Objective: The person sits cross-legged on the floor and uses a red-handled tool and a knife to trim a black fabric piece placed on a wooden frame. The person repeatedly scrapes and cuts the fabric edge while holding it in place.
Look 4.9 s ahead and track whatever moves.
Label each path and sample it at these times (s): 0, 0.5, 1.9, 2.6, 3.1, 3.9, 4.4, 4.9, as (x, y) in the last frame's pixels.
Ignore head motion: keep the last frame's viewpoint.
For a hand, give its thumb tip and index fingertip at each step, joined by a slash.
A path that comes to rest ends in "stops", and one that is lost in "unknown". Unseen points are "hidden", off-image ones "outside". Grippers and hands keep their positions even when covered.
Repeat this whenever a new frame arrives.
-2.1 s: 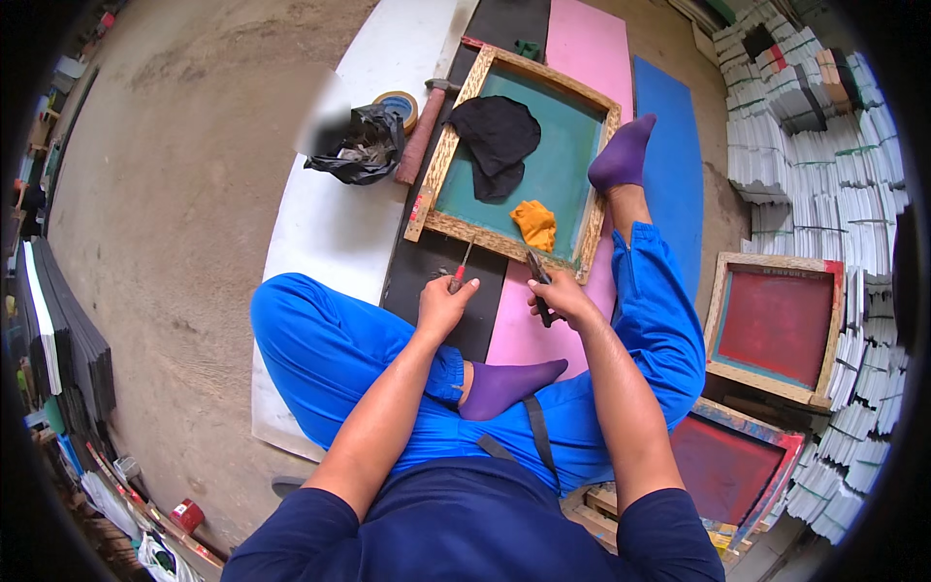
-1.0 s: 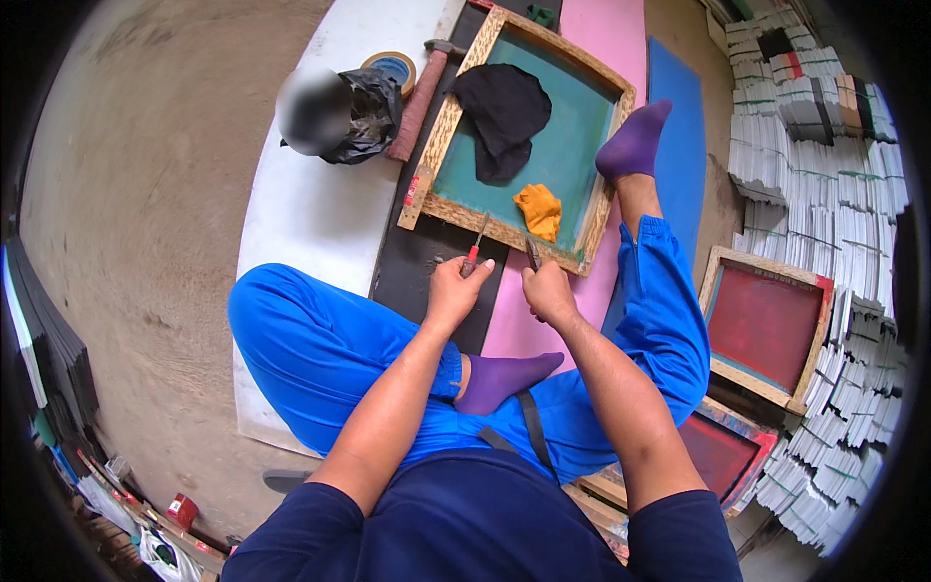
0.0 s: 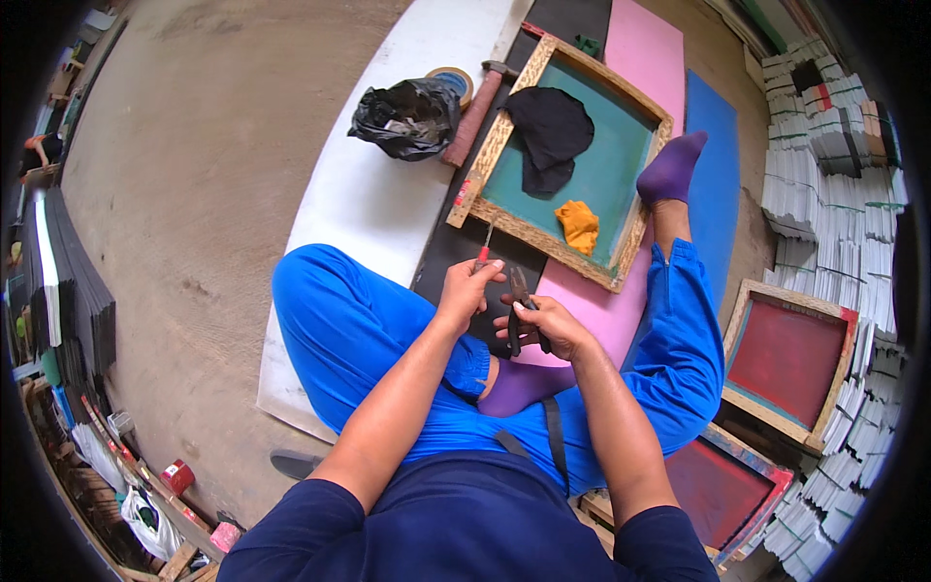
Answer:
red-handled screwdriver: (483, 255) (472, 253) (497, 256) (509, 258) (515, 260) (470, 253) stops
black pliers: (521, 306) (506, 299) (591, 291) (599, 277) (574, 289) (502, 299) (489, 296) (537, 288)
left hand: (499, 262)/(502, 268) (490, 267)/(490, 273) (512, 265)/(491, 285) (524, 266)/(504, 287) (529, 268)/(507, 290) (486, 259)/(490, 267) (479, 264)/(473, 276) (485, 264)/(472, 284)
right hand: (515, 304)/(505, 300) (499, 310)/(501, 311) (582, 289)/(588, 294) (589, 280)/(598, 290) (567, 286)/(568, 295) (487, 312)/(487, 303) (482, 312)/(482, 311) (527, 287)/(527, 291)

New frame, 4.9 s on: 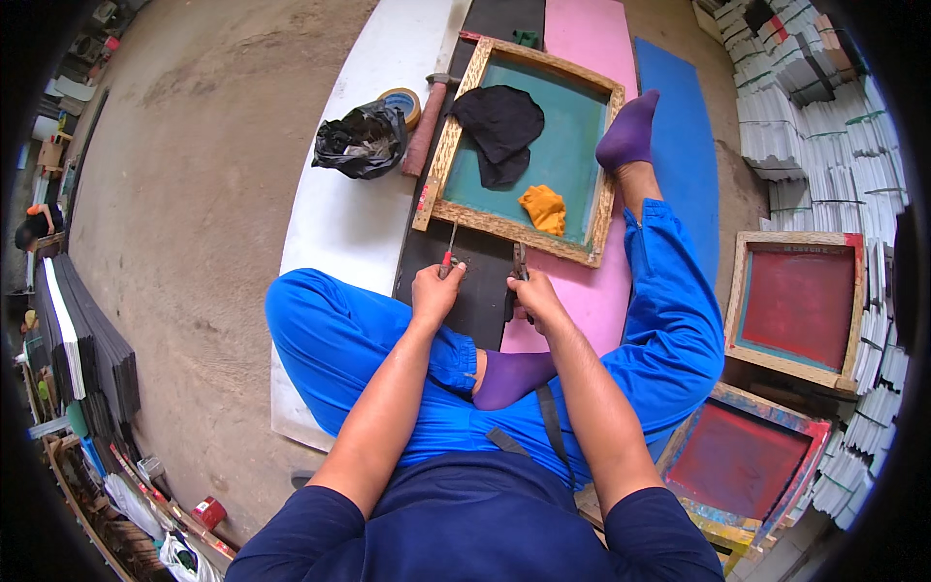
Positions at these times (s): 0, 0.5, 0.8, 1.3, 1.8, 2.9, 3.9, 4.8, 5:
black pliers: (518, 279) (522, 274) (519, 274) (518, 274) (483, 294) (517, 276) (521, 265) (507, 279) (480, 289)
left hand: (462, 264)/(454, 285) (466, 263)/(459, 285) (465, 263)/(461, 283) (462, 262)/(457, 282) (462, 257)/(464, 261) (463, 265)/(450, 280) (465, 263)/(453, 282) (463, 258)/(461, 275) (459, 256)/(461, 261)
right hand: (508, 280)/(509, 284) (512, 270)/(516, 279) (508, 268)/(508, 279) (505, 264)/(508, 277) (473, 303)/(471, 302) (507, 272)/(507, 272) (511, 263)/(517, 275) (494, 278)/(498, 288) (468, 293)/(472, 302)

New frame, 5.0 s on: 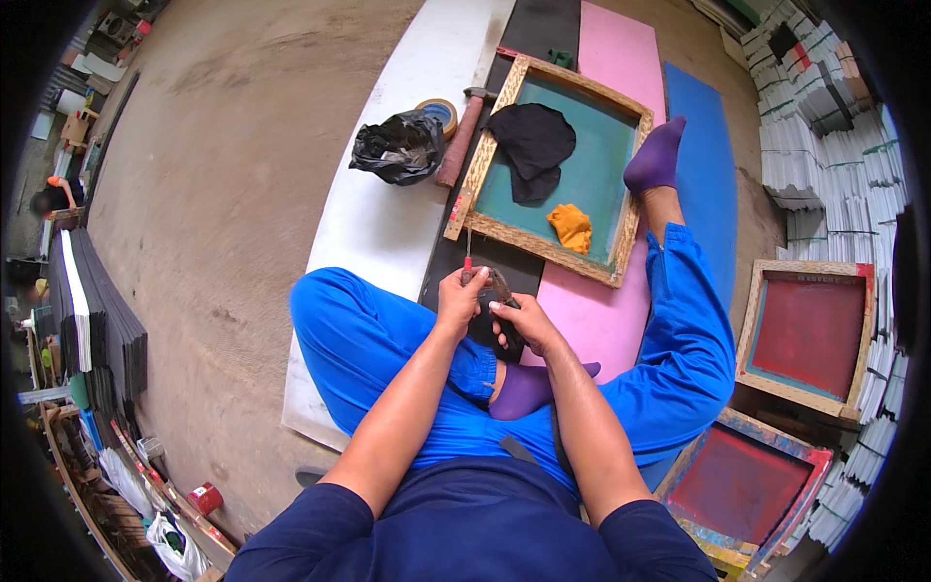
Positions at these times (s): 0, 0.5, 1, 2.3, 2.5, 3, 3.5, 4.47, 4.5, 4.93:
red-handled screwdriver: (467, 263) (452, 266) (474, 269) (478, 266) (476, 266) (481, 262) (485, 259) (478, 264) stops
black pliers: (503, 301) (504, 309) (544, 288) (540, 288) (548, 291) (567, 285) (563, 277) stops
left hand: (486, 267)/(487, 272) (471, 270)/(465, 283) (490, 273)/(481, 288) (493, 270)/(489, 285) (493, 269)/(488, 285) (497, 264)/(493, 281) stops
right hand: (492, 304)/(495, 313) (499, 301)/(494, 303) (533, 277)/(534, 289) (528, 282)/(529, 291) (534, 288)/(534, 293) (558, 286)/(569, 295) (558, 280)/(571, 285) (545, 278)/(557, 286) stops

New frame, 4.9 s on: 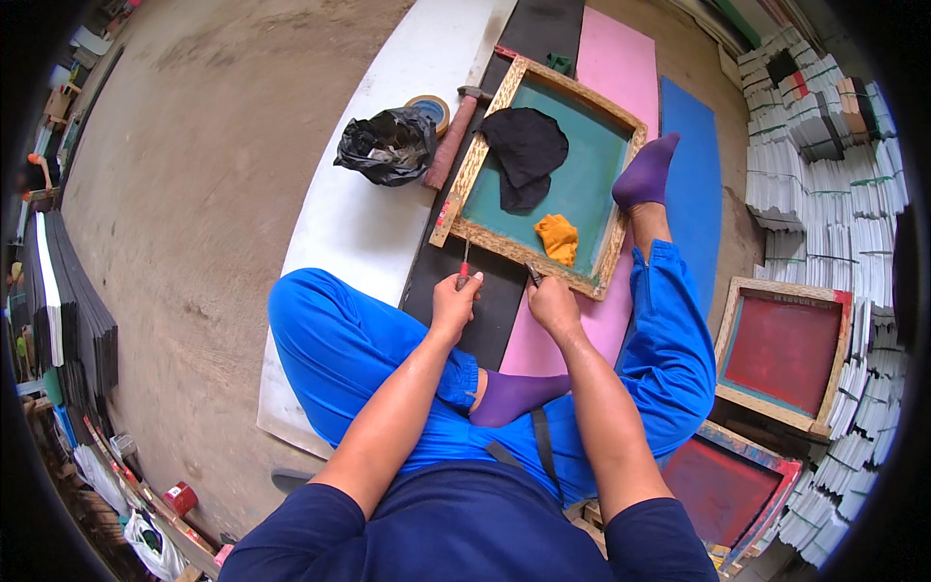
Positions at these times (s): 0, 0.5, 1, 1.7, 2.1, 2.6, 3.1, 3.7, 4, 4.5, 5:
red-handled screwdriver: (464, 271) (463, 269) (456, 269) (433, 269) (433, 272) (468, 280) (482, 280) (476, 279) stops
black pliers: (540, 285) (536, 285) (525, 275) (475, 317) (528, 299) (536, 294) (538, 287) (538, 301) (547, 299) (549, 292) (541, 291)
left hand: (480, 272)/(480, 286) (480, 272)/(479, 286) (474, 272)/(475, 284) (454, 273)/(453, 284) (453, 280)/(445, 287) (486, 288)/(473, 296) (496, 289)/(485, 299) (492, 287)/(483, 299) (492, 285)/(484, 297) stops
right hand: (534, 285)/(543, 291) (530, 284)/(539, 291) (517, 281)/(531, 280) (470, 327)/(469, 325) (519, 297)/(519, 298) (525, 289)/(529, 298) (529, 290)/(531, 294) (526, 303)/(525, 300) (535, 298)/(537, 296) (538, 289)/(546, 304) (530, 293)/(536, 296)

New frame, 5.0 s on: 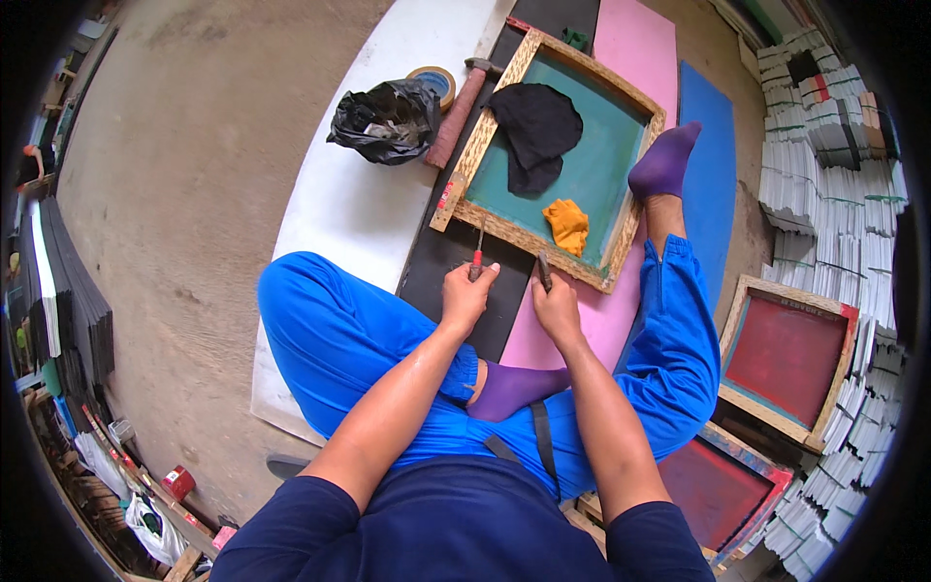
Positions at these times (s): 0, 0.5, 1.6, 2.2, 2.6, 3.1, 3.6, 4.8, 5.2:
red-handled screwdriver: (477, 259) (446, 253) (476, 263) (480, 262) (470, 259) (448, 260) (445, 259) (482, 262) (472, 260)
black pliers: (545, 279) (488, 296) (553, 285) (548, 278) (541, 278) (487, 298) (518, 300) (550, 284) (548, 280)
left hand: (495, 265)/(491, 279) (467, 260)/(465, 262) (491, 271)/(476, 287) (494, 267)/(481, 287) (487, 264)/(479, 282) (467, 264)/(468, 272) (461, 263)/(450, 277) (497, 265)/(484, 282) (487, 262)/(475, 280)
right hand: (534, 281)/(540, 284) (477, 314)/(474, 304) (544, 286)/(546, 283) (539, 285)/(541, 294) (535, 279)/(537, 286) (478, 311)/(480, 308) (508, 299)/(505, 293) (540, 274)/(541, 293) (539, 270)/(541, 293)

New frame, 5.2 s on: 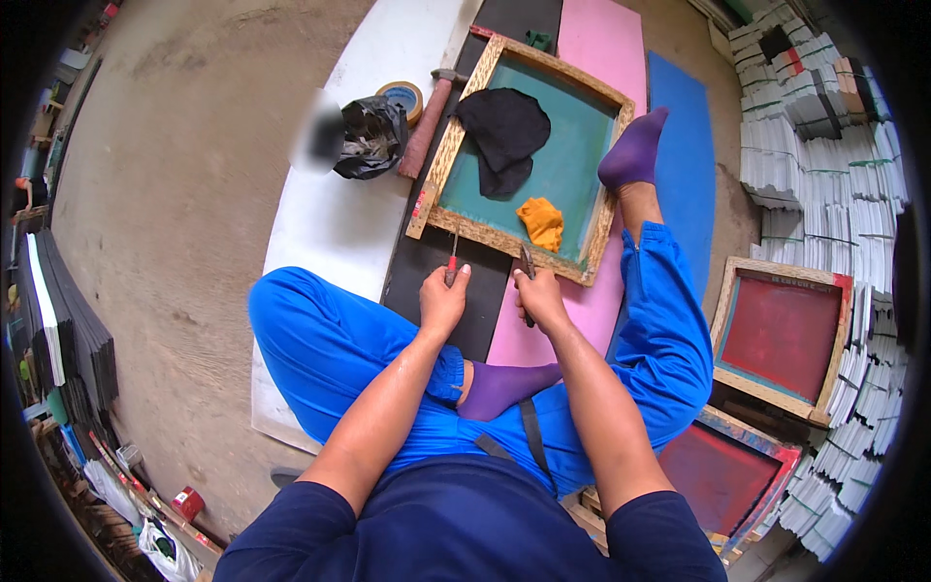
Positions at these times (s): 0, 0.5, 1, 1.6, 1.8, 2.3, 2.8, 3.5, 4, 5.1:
red-handled screwdriver: (452, 265) (436, 264) (436, 264) (427, 263) (428, 261) (431, 261) (427, 261) (448, 263) (451, 260) (462, 263)
black pliers: (528, 278) (528, 262) (466, 296) (468, 299) (468, 301) (463, 295) (483, 304) (542, 288) (552, 281) (531, 275)
left hand: (466, 265)/(457, 284) (450, 270)/(445, 288) (453, 268)/(457, 277) (444, 267)/(448, 277) (446, 267)/(448, 275) (449, 271)/(446, 284) (447, 265)/(447, 281) (466, 267)/(465, 281) (468, 265)/(468, 280) (479, 268)/(476, 282)
right hand: (519, 269)/(522, 292) (519, 263)/(520, 276) (463, 318)/(466, 313) (457, 308)/(464, 316) (456, 307)/(463, 316) (460, 310)/(476, 317) (472, 302)/(468, 304) (533, 280)/(533, 285) (541, 270)/(545, 286) (520, 274)/(527, 295)

